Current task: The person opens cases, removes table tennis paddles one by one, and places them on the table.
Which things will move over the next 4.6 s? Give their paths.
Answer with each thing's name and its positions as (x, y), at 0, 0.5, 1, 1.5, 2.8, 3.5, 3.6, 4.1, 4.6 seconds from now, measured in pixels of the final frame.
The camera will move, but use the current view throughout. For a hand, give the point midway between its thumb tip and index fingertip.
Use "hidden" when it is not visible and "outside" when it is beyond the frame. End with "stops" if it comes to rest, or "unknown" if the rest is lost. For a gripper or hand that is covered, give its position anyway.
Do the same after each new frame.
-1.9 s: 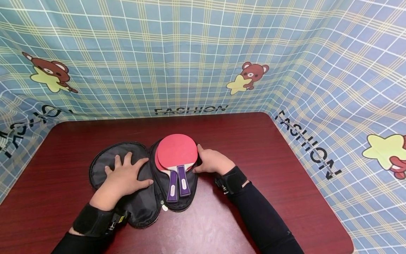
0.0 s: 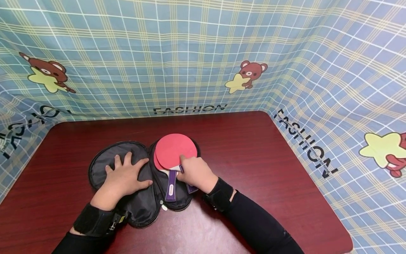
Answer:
red table tennis paddle with purple handle: (178, 155) (189, 147) (218, 136) (240, 133) (250, 134) stops
right hand: (182, 170) (193, 158) (221, 149) (241, 145) (253, 142) (226, 142) (222, 143) (196, 159) (179, 172)

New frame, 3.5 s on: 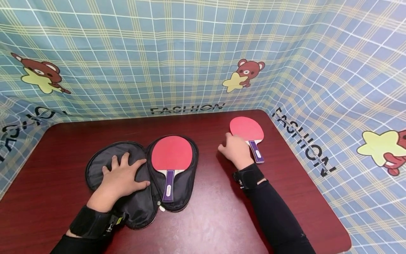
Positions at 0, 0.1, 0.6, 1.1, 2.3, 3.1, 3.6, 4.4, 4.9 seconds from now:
red table tennis paddle with purple handle: (172, 159) (172, 159) (172, 159) (172, 159) (169, 161) (173, 154) (191, 143) (210, 139) (215, 138)
right hand: (224, 141) (220, 142) (194, 159) (177, 173) (171, 174) (180, 169) (192, 153) (208, 149) (214, 146)

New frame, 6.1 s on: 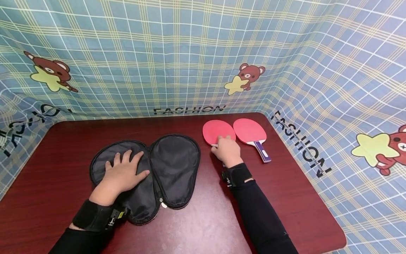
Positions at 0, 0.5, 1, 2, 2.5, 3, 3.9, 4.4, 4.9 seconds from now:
black paddle case with white piping: (152, 176) (152, 176) (152, 176) (153, 172) (160, 169) (168, 167) (173, 166) stops
right hand: (216, 145) (195, 154) stops

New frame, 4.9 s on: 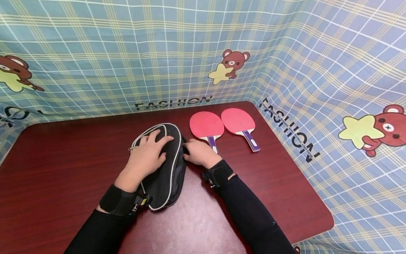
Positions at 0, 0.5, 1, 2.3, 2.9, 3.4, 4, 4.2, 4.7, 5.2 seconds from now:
left hand: (168, 145) (172, 147) (174, 150) (174, 160) (170, 164) (164, 164) (139, 148) (131, 145) (132, 144) unknown
right hand: (183, 152) (184, 153) (185, 154) (182, 142) (181, 146) (181, 147) (181, 147) (183, 145) (181, 136) unknown

